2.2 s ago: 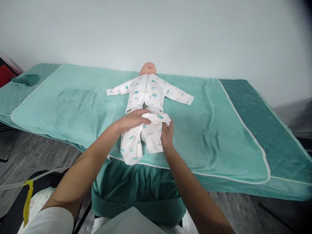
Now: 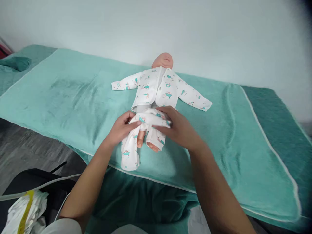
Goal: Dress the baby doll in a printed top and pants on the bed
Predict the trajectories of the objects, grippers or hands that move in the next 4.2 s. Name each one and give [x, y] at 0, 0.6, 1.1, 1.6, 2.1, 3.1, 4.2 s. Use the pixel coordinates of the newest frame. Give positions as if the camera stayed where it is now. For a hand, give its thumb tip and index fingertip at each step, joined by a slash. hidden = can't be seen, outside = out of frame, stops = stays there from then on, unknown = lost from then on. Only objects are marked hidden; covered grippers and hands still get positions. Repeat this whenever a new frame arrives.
white printed baby pants: [144, 130] [146, 131] [143, 129] [144, 130] [141, 127] [147, 124] [149, 125]
left hand: [141, 122]/[134, 123] [152, 120]/[147, 116] [145, 101]/[142, 101] [143, 124]/[140, 105] [138, 99]/[133, 104] [142, 98]/[144, 103] [152, 115]/[150, 113]
right hand: [154, 125]/[155, 115] [153, 110]/[153, 106] [150, 132]/[145, 122] [148, 110]/[144, 106] [143, 135]/[143, 127] [148, 114]/[144, 110] [153, 111]/[146, 112]

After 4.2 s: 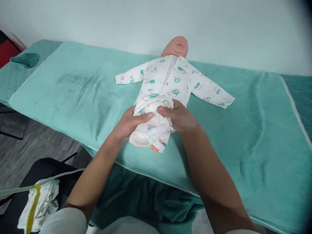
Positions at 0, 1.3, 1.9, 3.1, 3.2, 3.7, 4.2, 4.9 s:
white printed baby pants: [152, 124] [143, 150] [141, 145] [141, 127] [141, 125] [143, 124] stops
left hand: [155, 113]/[154, 111] [136, 152]/[132, 146] [130, 141]/[132, 138] [132, 106]/[131, 107] [133, 103]/[133, 103] [129, 105]/[122, 103] [136, 148]/[133, 143] [128, 132]/[129, 129]
right hand: [156, 108]/[149, 109] [147, 133]/[145, 133] [143, 131]/[153, 133] [144, 126]/[151, 124] [146, 122]/[152, 122] [151, 114]/[154, 116] [151, 115]/[156, 116] [147, 119]/[151, 114]

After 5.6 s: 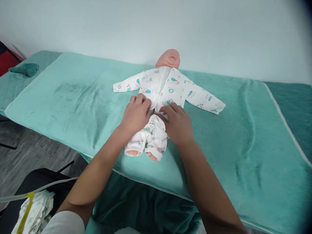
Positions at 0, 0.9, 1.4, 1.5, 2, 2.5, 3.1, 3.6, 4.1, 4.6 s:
white printed baby pants: [149, 138] [149, 138] [149, 138] [149, 138] [147, 141] [148, 141] [153, 140] [153, 139] [151, 126] [152, 126]
white printed baby top: [163, 88] [166, 95] stops
left hand: [149, 110]/[149, 109] [113, 99]/[113, 102] [122, 104]/[122, 104] [129, 109]/[129, 110] [135, 136]/[138, 133] [138, 129]/[139, 131] [141, 123]/[144, 121] [141, 120]/[139, 121] [143, 97]/[137, 100] [140, 105]/[140, 103]
right hand: [158, 113]/[159, 114] [218, 120]/[223, 122] [178, 132]/[179, 130] [172, 136]/[173, 131] [169, 134]/[170, 130] [171, 132]/[173, 133] [180, 126]/[182, 126] [175, 127]/[173, 126] [177, 109]/[177, 111] [166, 119]/[165, 115]

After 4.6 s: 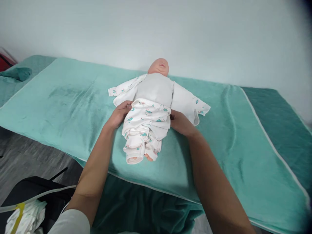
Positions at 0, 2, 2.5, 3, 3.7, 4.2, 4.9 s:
white printed baby pants: [146, 128] [152, 130] [148, 129] [147, 131] [147, 124] [147, 120] [147, 120]
left hand: [135, 108]/[135, 106] [139, 116]/[135, 112] [135, 109]/[132, 105] [138, 109]/[133, 109] [141, 89]/[136, 93] [142, 82]/[135, 85] [136, 85]/[138, 83]

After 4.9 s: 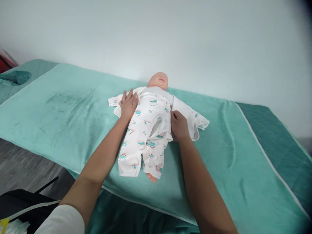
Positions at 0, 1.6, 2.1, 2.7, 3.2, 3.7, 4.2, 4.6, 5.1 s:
left hand: [137, 96]/[139, 94] [139, 108]/[137, 107] [138, 107]/[136, 108] [139, 108]/[138, 107] [143, 110]/[144, 109] [142, 110]/[144, 110] [138, 109]/[138, 109] [141, 100]/[142, 98] [141, 91]/[141, 96]

